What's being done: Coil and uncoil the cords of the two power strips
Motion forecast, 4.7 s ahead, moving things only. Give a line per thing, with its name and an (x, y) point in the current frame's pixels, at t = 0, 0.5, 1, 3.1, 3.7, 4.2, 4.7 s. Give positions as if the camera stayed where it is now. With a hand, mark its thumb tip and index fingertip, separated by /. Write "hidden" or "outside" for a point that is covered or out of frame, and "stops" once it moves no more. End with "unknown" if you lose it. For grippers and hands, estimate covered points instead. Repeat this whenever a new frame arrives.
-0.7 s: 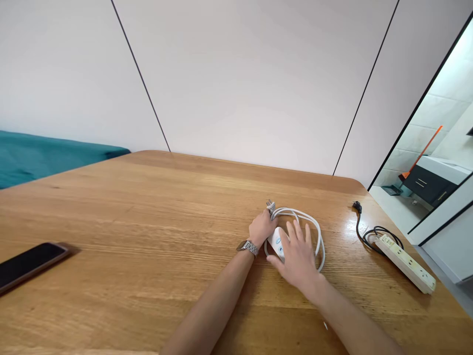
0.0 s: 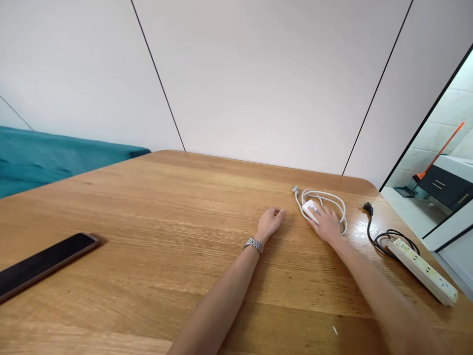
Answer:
white power strip with white cord: (313, 211) (356, 200) stops
cream power strip with black cord: (423, 271) (423, 271) (415, 274) (389, 265) (392, 269) (384, 278) (384, 276)
right hand: (312, 220)/(309, 208) (355, 228)/(362, 217) (380, 256)/(385, 241) (361, 246)/(369, 234) (366, 251)/(373, 240) (342, 214)/(347, 208) (322, 203)/(321, 206)

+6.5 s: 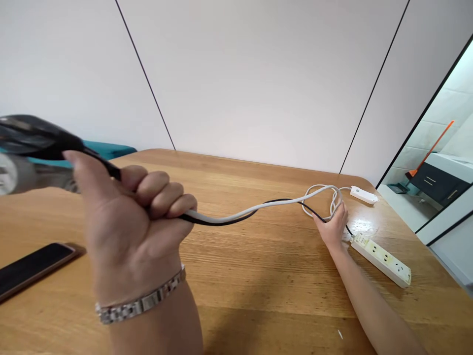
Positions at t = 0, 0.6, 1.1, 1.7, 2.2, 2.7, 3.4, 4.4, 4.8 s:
cream power strip with black cord: (382, 260) (385, 259) (381, 259) (387, 260) (385, 262) (388, 268) (384, 271) (390, 278) (394, 281)
left hand: (41, 132)/(120, 197) (169, 175)/(179, 190) (221, 204)/(220, 210) (325, 246)/(320, 230) (330, 202)/(326, 207) (334, 192)/(320, 200) (326, 244)/(308, 249) (304, 207)/(306, 216) (332, 227)/(333, 222)
right hand: (315, 212)/(339, 199) (324, 208)/(329, 216) (329, 226)/(329, 223) (330, 201)/(334, 221) (291, 237)/(289, 228) unknown

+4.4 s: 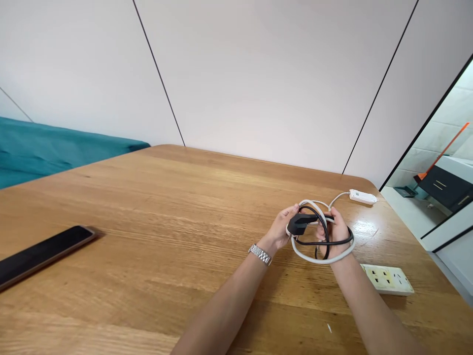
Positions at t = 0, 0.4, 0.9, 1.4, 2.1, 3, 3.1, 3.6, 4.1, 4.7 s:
left hand: (301, 205)/(303, 214) (327, 226)/(330, 221) (299, 199)/(308, 197) (308, 205)/(312, 203) (283, 197)/(295, 213) unknown
right hand: (330, 204)/(325, 216) (343, 204)/(327, 211) (305, 227)/(302, 216) (299, 226)/(304, 207) (305, 231)/(308, 227) (297, 245)/(298, 216) (294, 242)/(301, 216) (300, 251)/(306, 224) (289, 245)/(297, 228) (294, 246)/(297, 235)

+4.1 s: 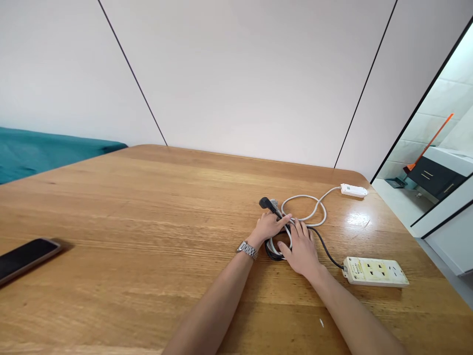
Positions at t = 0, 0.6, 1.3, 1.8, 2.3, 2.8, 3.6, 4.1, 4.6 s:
cream power strip with black cord: (375, 271) (375, 272) (360, 243) (339, 212) (333, 207) (334, 208) (334, 208) (314, 213) (304, 218)
left hand: (289, 215)/(283, 226) (299, 228)/(299, 221) (301, 235)/(299, 222) (301, 238)/(299, 223) (301, 238)/(298, 223) (299, 230)/(299, 216) (310, 238)/(304, 215) (305, 241)/(298, 205) (304, 241)/(293, 206)
right hand: (281, 243)/(289, 225) (286, 244)/(289, 231) (364, 251)/(346, 237) (339, 221)/(342, 218) (335, 220)/(336, 213) (336, 220)/(337, 211) (331, 222)/(331, 211) (308, 241)/(306, 232) (344, 197)/(352, 190)

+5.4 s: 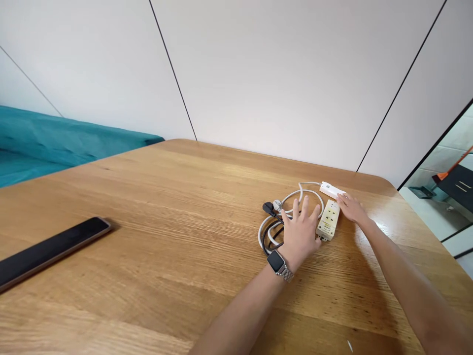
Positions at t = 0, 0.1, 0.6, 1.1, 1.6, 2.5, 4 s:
white power strip with white cord: (333, 192) (326, 192) (325, 198) (324, 214) (313, 214) (230, 165) (230, 165)
cream power strip with black cord: (329, 220) (327, 219) (336, 227) (314, 237) (291, 247) (222, 204) (222, 204)
left hand: (318, 240)/(318, 208) (321, 238)/(318, 209) (332, 258)/(331, 222) (324, 252)/(327, 223) (314, 242)/(325, 229) (282, 224)/(278, 226) (255, 217)/(249, 206)
right hand: (337, 198)/(336, 195) (333, 199)/(331, 196) (329, 207)/(327, 202) (329, 226)/(320, 227) (335, 224)/(328, 226) (331, 223)/(330, 234) (334, 237)/(341, 255)

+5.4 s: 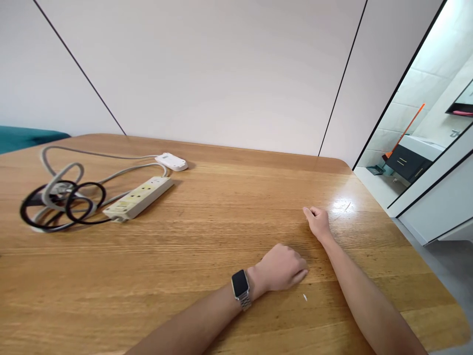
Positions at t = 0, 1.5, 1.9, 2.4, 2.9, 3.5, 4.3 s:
left hand: (304, 272)/(294, 276) (299, 247)/(281, 252) (299, 249)/(281, 253) (299, 250)/(282, 255) (299, 250)/(282, 255) stops

